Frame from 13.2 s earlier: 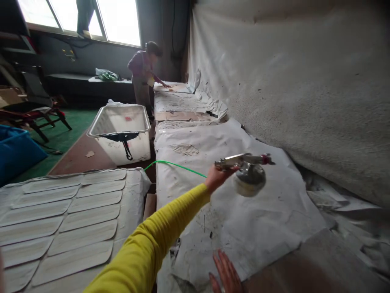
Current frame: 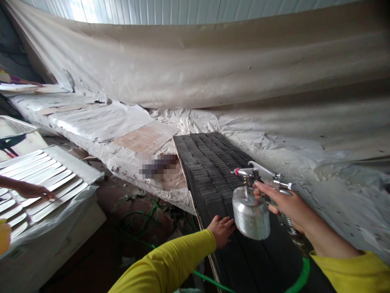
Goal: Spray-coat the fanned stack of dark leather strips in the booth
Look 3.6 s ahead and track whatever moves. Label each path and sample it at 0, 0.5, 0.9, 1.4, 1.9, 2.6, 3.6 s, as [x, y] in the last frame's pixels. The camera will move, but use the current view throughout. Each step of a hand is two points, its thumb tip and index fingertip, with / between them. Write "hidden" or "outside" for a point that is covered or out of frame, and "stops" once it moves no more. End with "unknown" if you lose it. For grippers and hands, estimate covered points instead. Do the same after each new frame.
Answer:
silver spray gun with metal cup and green hose: [254, 200] [243, 188] [238, 187] [244, 188] [238, 178] [248, 178] [263, 193]
right hand: [255, 183]/[253, 188] [244, 173]/[243, 179] [239, 171]/[238, 176] [244, 172]/[244, 179] [240, 164]/[239, 170] [251, 162]/[250, 167] [271, 178]/[268, 183]

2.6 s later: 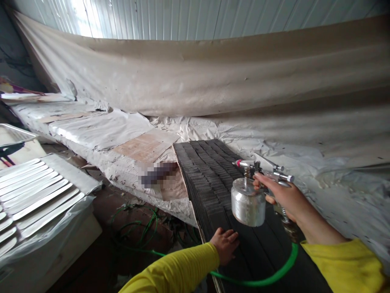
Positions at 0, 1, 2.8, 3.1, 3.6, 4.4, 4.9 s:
silver spray gun with metal cup and green hose: [252, 190] [269, 207] [348, 290] outside outside outside outside
right hand: [255, 173]/[254, 178] [277, 191]/[273, 195] [373, 284]/[353, 274] outside outside outside outside

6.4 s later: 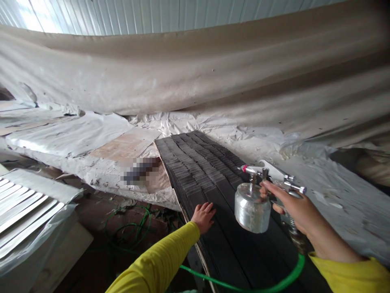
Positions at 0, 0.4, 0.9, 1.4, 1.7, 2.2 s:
silver spray gun with metal cup and green hose: [257, 195] [244, 182] [231, 169] [223, 160] [225, 158] [233, 159]
right hand: [262, 183]/[261, 185] [247, 168]/[247, 172] [233, 154]/[234, 158] [224, 143]/[224, 147] [226, 143]/[226, 146] [235, 144]/[236, 147]

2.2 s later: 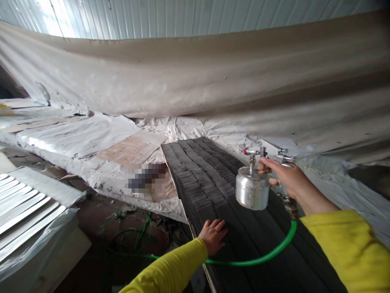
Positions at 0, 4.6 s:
silver spray gun with metal cup and green hose: [256, 177] [347, 235]
right hand: [259, 160]/[258, 162] [365, 216]/[356, 215]

